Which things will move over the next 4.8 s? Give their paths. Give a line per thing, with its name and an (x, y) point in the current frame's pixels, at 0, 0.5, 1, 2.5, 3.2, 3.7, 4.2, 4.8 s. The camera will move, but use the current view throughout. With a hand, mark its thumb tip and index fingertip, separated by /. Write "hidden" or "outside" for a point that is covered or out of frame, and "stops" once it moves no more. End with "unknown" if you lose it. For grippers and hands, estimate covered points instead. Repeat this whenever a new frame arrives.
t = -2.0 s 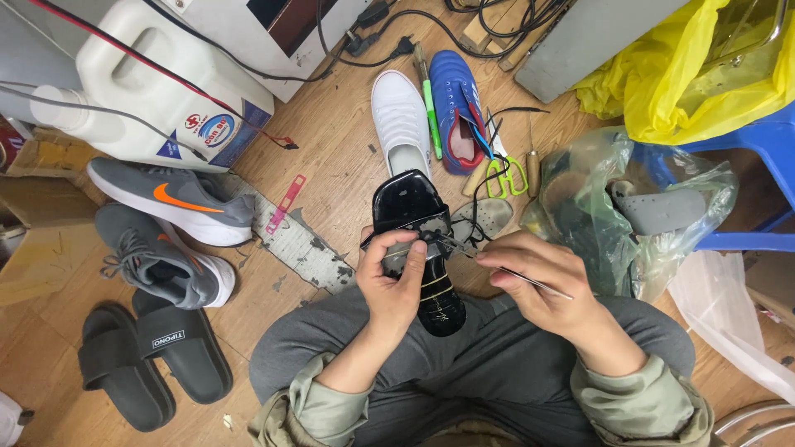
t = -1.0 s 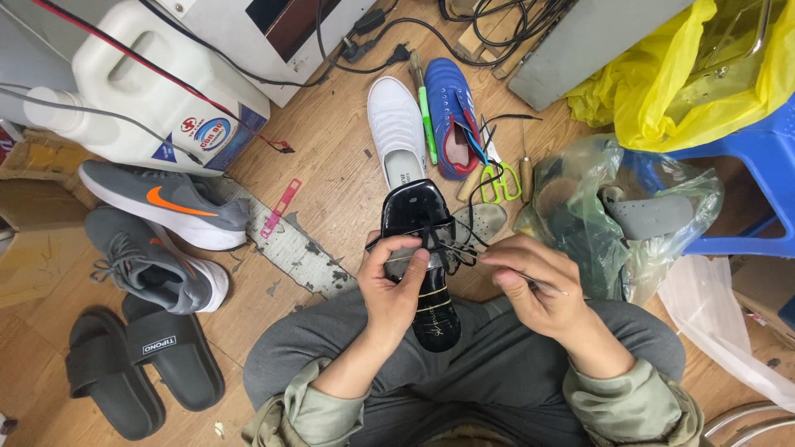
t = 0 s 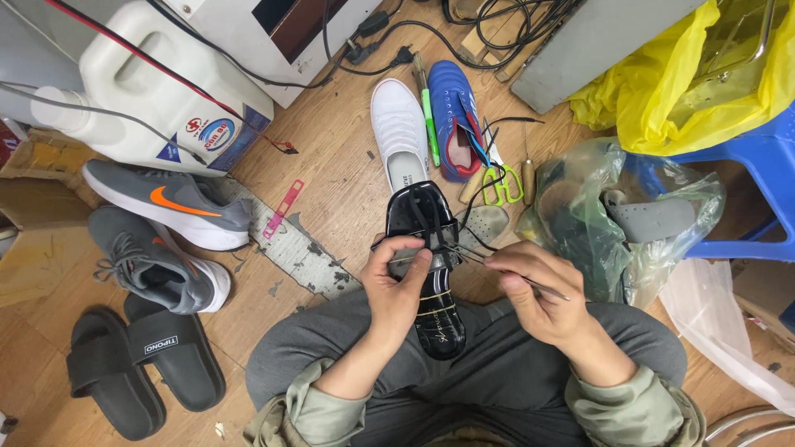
glossy black sandal: (427, 268) (432, 273) (428, 271) (429, 271) (438, 291) (430, 272) stops
metal tweezers: (509, 272) (505, 263) (507, 271) (494, 267) (601, 145) (513, 257) (492, 263) (528, 241)
black shoelace: (467, 217) (466, 213) (467, 219) (464, 219) (496, 205) (467, 224) stops
left hand: (431, 255)/(426, 247) (439, 260)/(435, 253) (430, 252)/(424, 244) (431, 256)/(426, 247) (444, 272)/(444, 262) (431, 253)/(427, 244) stops
right hand: (506, 266)/(482, 257) (492, 261)/(475, 249) (499, 262)/(475, 254) (491, 259)/(474, 257) (582, 138)/(578, 126) (513, 248)/(494, 247) (493, 257)/(474, 256) (525, 232)/(504, 232)

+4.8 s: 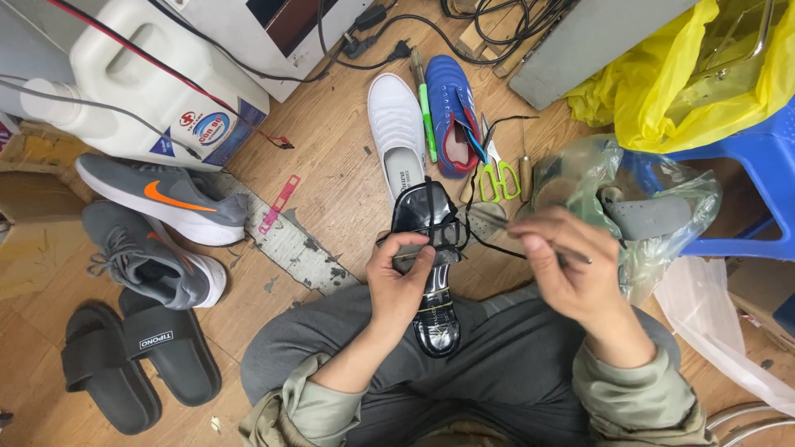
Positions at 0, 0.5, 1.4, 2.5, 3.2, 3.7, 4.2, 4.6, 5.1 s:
glossy black sandal: (430, 268) (429, 264) (428, 264) (431, 266) (435, 268) (443, 280) (414, 256) (389, 241) (403, 244)
metal tweezers: (530, 236) (487, 273) (483, 275) (486, 275) (501, 257) (559, 208) (647, 140) (596, 181) (532, 233)
black shoelace: (468, 219) (467, 219) (467, 220) (470, 221) (474, 217) (485, 192) (505, 170) (515, 286) (443, 221)
left hand: (432, 252)/(429, 244) (429, 249)/(426, 241) (428, 249)/(425, 243) (432, 251)/(430, 243) (438, 257)/(436, 249) (449, 265)/(449, 257) (414, 243)/(410, 235) (389, 230)/(377, 223) (405, 235)/(396, 228)
right hand: (528, 227)/(507, 227) (484, 270)/(469, 267) (480, 277)/(460, 265) (476, 274)/(457, 264) (497, 251)/(481, 241) (567, 205)/(554, 184) (650, 135)/(640, 121) (514, 195)/(513, 207) (537, 239)/(506, 230)

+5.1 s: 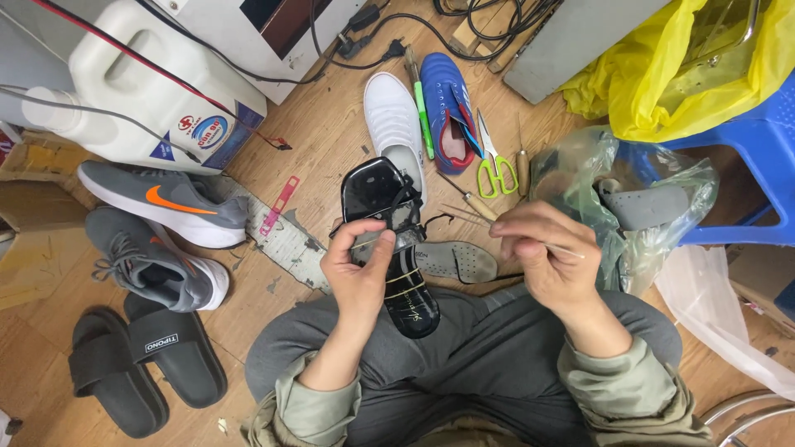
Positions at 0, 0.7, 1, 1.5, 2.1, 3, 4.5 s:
glossy black sandal: (393, 245) (406, 256) (427, 276) (422, 277) (424, 265) (424, 273) (429, 259)
metal tweezers: (514, 231) (479, 249) (525, 228) (545, 226) (567, 223) (494, 240) (477, 246)
black shoelace: (432, 221) (415, 228) (456, 206) (572, 158) (492, 157) stops
left hand: (395, 235)/(385, 228) (409, 246)/(404, 241) (433, 260)/(434, 249) (427, 262)/(427, 248) (408, 264)/(418, 242) (416, 264)/(422, 263) (424, 257)/(413, 243)
right hand: (519, 236)/(490, 228) (483, 243)/(462, 247) (550, 238)/(518, 220) (764, 182)/(753, 126) (594, 223)/(563, 219) (522, 231)/(491, 237) (498, 238)/(474, 242)

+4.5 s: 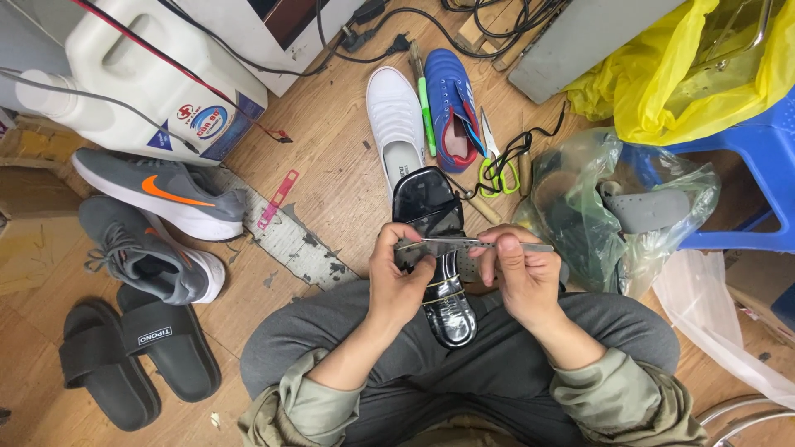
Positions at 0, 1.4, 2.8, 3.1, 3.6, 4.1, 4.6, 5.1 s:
metal tweezers: (487, 245) (539, 266) (521, 265) (513, 249) (507, 240) stops
left hand: (432, 255)/(421, 241) (436, 267)/(417, 248) (453, 272)/(439, 253) (450, 269)/(436, 248) (449, 269)/(437, 246) (442, 259)/(434, 248) (441, 250)/(430, 252) (432, 250)/(428, 247)
right hand: (509, 237)/(484, 241) (541, 272)/(528, 266) (512, 273)/(490, 270) (515, 242)/(496, 247) (513, 229)/(499, 239) (512, 226)/(498, 239) (507, 228)/(493, 240) (507, 233)/(493, 241)

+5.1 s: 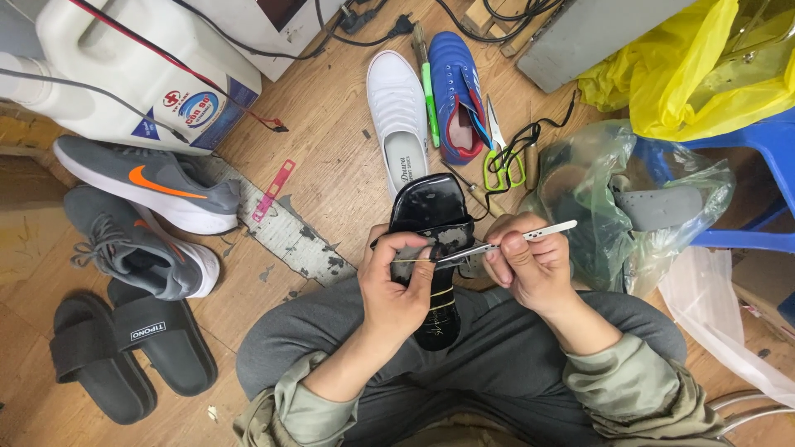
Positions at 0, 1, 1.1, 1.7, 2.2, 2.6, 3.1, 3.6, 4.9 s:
metal tweezers: (506, 242) (519, 257) (518, 254) (499, 249) (504, 248) (500, 273) (530, 261) (522, 255) (509, 261)
left hand: (430, 247)/(426, 244) (425, 248)/(420, 231) (423, 247)/(419, 231) (424, 249)/(429, 234) (424, 252)/(432, 236) (434, 256)/(431, 248) (437, 253)/(432, 252) stops
right hand: (509, 230)/(495, 238) (514, 254)/(492, 251) (520, 247)/(497, 247) (498, 243)/(481, 245) (507, 243)/(487, 245) (495, 272)/(477, 267) (532, 259)/(511, 257) (518, 259)/(495, 252) (504, 274)/(481, 256)

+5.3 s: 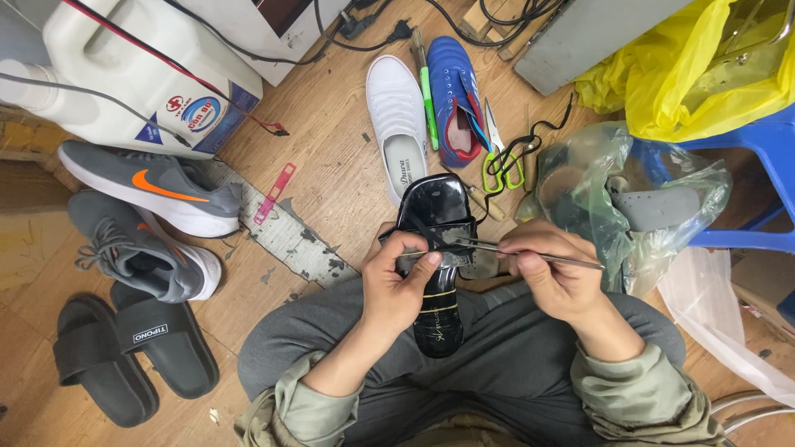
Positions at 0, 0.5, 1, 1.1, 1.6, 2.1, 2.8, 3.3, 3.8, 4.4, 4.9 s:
metal tweezers: (528, 253) (498, 271) (501, 249) (510, 253) (510, 271) (506, 255) (509, 275) (503, 276) (534, 251) (502, 272) (543, 235)
black shoelace: (512, 153) (507, 154) (500, 160) (493, 170) (492, 179) (488, 185) (482, 183) (481, 185) (475, 197) (474, 204) (484, 180)
left hand: (438, 250)/(430, 250) (435, 249)/(428, 247) (447, 256)/(441, 256) (444, 254)/(437, 254) (439, 248)/(429, 249) (446, 253)/(437, 253) (440, 249)/(430, 248) (441, 250)/(433, 250) (443, 253)/(434, 253) (439, 248)/(429, 249) (453, 261)/(445, 259)
right hand: (522, 250)/(500, 248) (494, 268)/(466, 262) (489, 259)/(475, 244) (496, 256)/(480, 240) (499, 264)/(477, 255) (494, 261)/(479, 246) (500, 266)/(479, 257) (487, 271)/(471, 261) (519, 250)/(505, 234) (496, 264)/(476, 257) (530, 245)/(521, 223)

